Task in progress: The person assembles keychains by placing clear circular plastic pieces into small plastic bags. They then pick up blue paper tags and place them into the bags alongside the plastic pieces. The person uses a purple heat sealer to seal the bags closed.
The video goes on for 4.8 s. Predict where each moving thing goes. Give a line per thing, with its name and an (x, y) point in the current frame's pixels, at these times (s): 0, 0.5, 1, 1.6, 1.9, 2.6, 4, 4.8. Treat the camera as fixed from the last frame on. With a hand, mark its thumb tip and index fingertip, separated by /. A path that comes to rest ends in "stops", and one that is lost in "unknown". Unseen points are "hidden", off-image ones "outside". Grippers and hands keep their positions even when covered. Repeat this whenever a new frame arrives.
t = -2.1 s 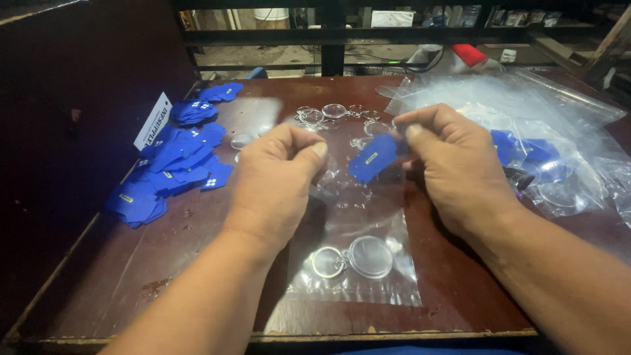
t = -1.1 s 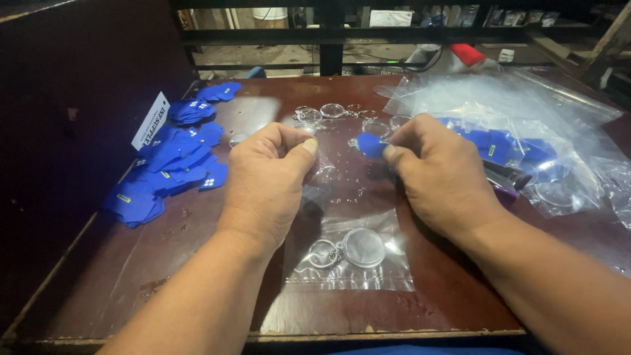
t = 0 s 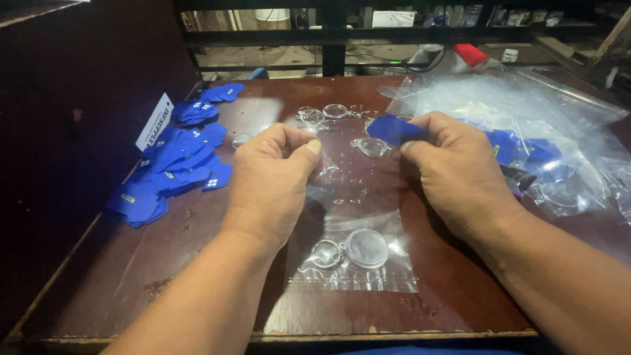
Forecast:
blue paper tag: (394, 130) (407, 114) (392, 131) (400, 130) (390, 128) (380, 128) (389, 127) (376, 157)
clear plastic bag with keychain: (351, 213) (351, 214) (351, 213) (351, 214) (351, 215) (353, 226) (356, 229) (356, 230)
left hand: (315, 147)/(320, 153) (316, 147)/(320, 154) (317, 147)/(321, 156) (317, 148)/(322, 155) (318, 147)/(321, 154) (330, 160)/(334, 169) stops
right hand: (407, 153)/(388, 140) (414, 123)/(411, 131) (408, 136)/(414, 131) (420, 125)/(404, 122) (407, 131)/(409, 117) (397, 133)/(400, 137) (410, 120)/(407, 134) (429, 109)/(403, 123)

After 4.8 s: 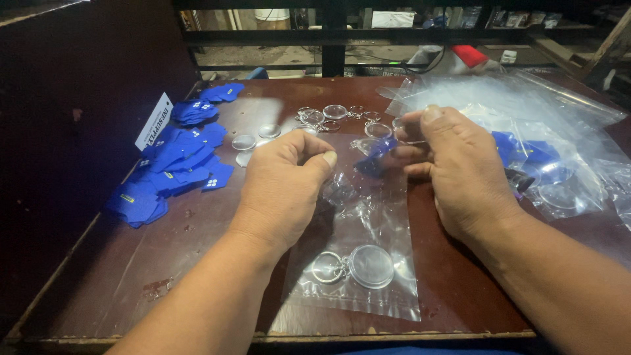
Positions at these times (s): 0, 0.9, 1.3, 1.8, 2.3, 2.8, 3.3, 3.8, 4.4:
blue paper tag: (376, 158) (363, 168) (384, 150) (389, 145) (409, 126) (440, 99) (404, 115) (394, 123) (416, 137)
clear plastic bag with keychain: (355, 231) (352, 220) (354, 217) (354, 217) (355, 225) stops
right hand: (429, 110)/(402, 123) (365, 172)/(372, 174) (390, 148)/(389, 155) (399, 143)/(395, 125) (419, 118)/(416, 124) (426, 115)/(419, 108) (397, 134)/(389, 144) (386, 142)/(374, 142) (405, 141)/(405, 115)

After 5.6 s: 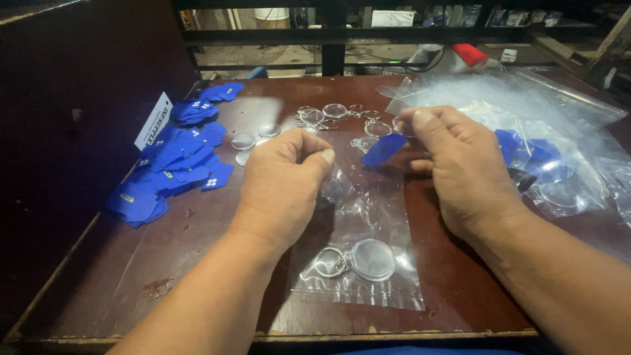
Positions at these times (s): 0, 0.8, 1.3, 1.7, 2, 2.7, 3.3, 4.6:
blue paper tag: (384, 151) (368, 171) (383, 151) (401, 138) (396, 136) (428, 103) (395, 113) (402, 110)
right hand: (416, 115)/(400, 119) (373, 167)/(380, 169) (389, 150)/(386, 157) (401, 147)/(399, 123) (404, 133)/(400, 144) (429, 118)/(429, 121) (402, 130)/(393, 139) (401, 135)/(403, 139)

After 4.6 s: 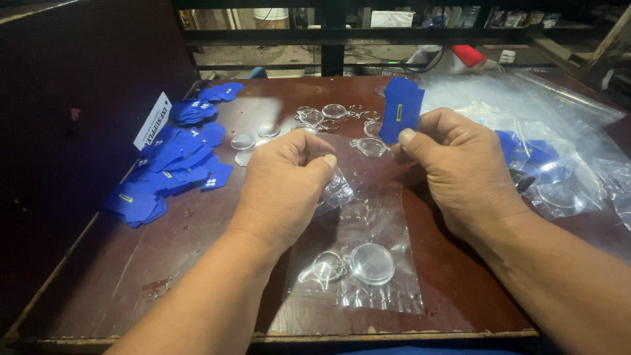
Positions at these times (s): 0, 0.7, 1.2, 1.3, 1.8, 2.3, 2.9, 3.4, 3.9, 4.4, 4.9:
blue paper tag: (401, 110) (393, 112) (400, 109) (398, 108) (381, 145) (369, 159) (355, 142) (377, 150) (356, 235) (356, 243) (377, 204)
clear plastic bag with keychain: (355, 229) (356, 229) (355, 229) (356, 229) (355, 229) (354, 226) (354, 208) (357, 203) stops
left hand: (328, 162)/(336, 164) (327, 155)/(328, 165) (326, 158)/(334, 156) (325, 158)/(331, 158) (325, 157)/(330, 161) (322, 156)/(327, 158) (310, 139)/(312, 137) (314, 134)/(318, 140) (312, 146)/(319, 145) stops
right hand: (401, 135)/(402, 139) (396, 133)/(395, 143) (403, 128)/(397, 136) (402, 129)/(396, 137) (396, 134)/(389, 127) (402, 132)/(398, 124) (381, 158)/(375, 148) (373, 158)/(371, 154) (405, 148)/(386, 138) (351, 222)/(362, 105) (376, 183)/(370, 147)

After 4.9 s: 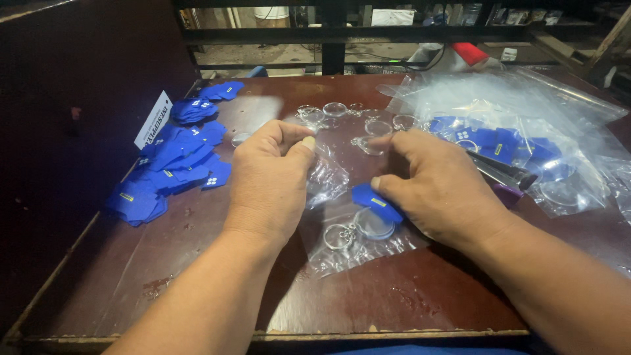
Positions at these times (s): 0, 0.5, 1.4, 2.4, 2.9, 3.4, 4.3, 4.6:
blue paper tag: (378, 202) (384, 198) hidden (411, 195) (401, 177) (414, 145) (382, 156) (379, 156)
clear plastic bag with keychain: (355, 199) (356, 196) (356, 195) (358, 195) (357, 194) (357, 196) (357, 220) (355, 218)
left hand: (308, 143)/(316, 140) (308, 143)/(316, 141) (309, 144)/(316, 138) (307, 144)/(316, 139) (310, 146)/(318, 142) (308, 139)/(315, 151) (325, 149)/(328, 161) (320, 148)/(326, 157)
right hand: (377, 181)/(371, 145) (377, 165)/(387, 176) (376, 173)/(398, 188) (400, 141)/(398, 146) (412, 163)/(390, 141) (426, 128)/(417, 126) (391, 142)/(386, 148) (390, 140)/(387, 149)

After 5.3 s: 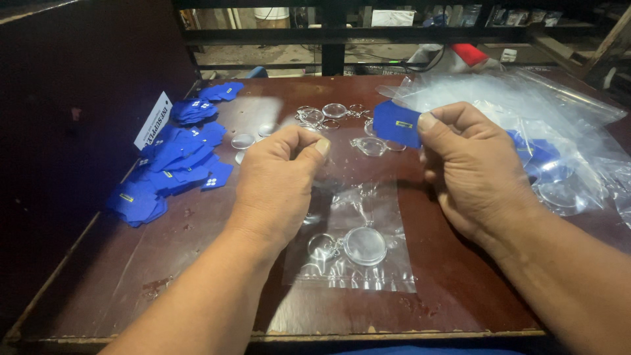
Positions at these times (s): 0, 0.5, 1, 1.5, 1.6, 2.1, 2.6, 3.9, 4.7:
blue paper tag: (399, 124) (396, 126) (398, 107) (379, 126) (380, 125) (383, 130) (388, 126) (383, 122) (373, 130)
clear plastic bag with keychain: (349, 215) (350, 222) (352, 225) (349, 230) stops
left hand: (323, 146)/(327, 160) (329, 156)/(328, 166) (333, 158)/(330, 169) (336, 160)/(335, 169) (336, 161)/(336, 169) (336, 160)/(335, 171) (335, 160)/(335, 170) (331, 157)/(329, 169) (332, 157)/(328, 170)
right hand: (420, 121)/(432, 124) (420, 121)/(427, 122) (420, 118)/(424, 120) (403, 130)/(405, 137) (403, 130)/(405, 135) (402, 136)/(398, 125) (399, 134)/(402, 138) (398, 136)/(394, 139) (387, 144)/(380, 143)

